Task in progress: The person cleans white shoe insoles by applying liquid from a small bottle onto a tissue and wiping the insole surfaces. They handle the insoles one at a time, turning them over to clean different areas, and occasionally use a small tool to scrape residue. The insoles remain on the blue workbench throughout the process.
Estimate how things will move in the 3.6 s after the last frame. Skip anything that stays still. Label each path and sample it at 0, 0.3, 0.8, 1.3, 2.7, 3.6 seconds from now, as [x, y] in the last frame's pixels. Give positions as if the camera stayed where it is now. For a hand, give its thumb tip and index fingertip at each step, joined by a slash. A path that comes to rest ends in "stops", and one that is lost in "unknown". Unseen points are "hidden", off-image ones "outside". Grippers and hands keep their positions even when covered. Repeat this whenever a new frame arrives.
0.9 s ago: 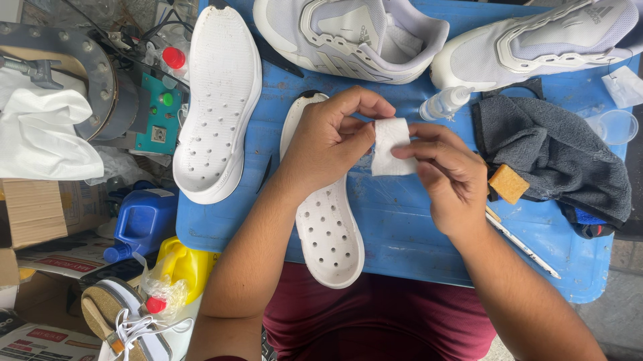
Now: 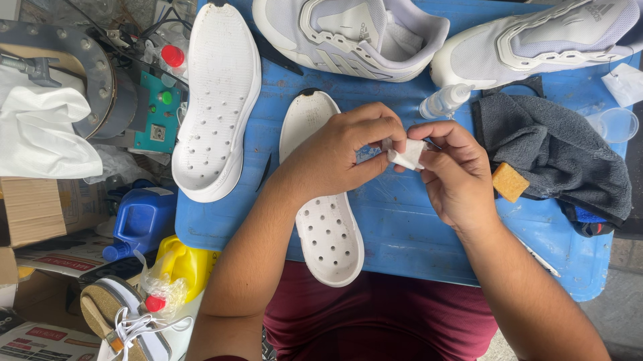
folded white tissue: [407, 153] [407, 141] [430, 135] [419, 139] [391, 125] [382, 135]
small clear plastic bottle: [444, 101] [444, 101] [444, 101] [444, 101] [444, 101] [429, 122]
left hand: [394, 159]/[398, 151] [412, 168]/[394, 130] [419, 182]/[417, 129] [417, 166]/[411, 141] [381, 131]/[382, 124] [379, 142]/[383, 126]
right hand: [424, 150]/[417, 134] [418, 147]/[431, 131] [436, 140]/[434, 131] [426, 147]/[425, 139] [419, 133]/[454, 133] [428, 135]/[444, 111]

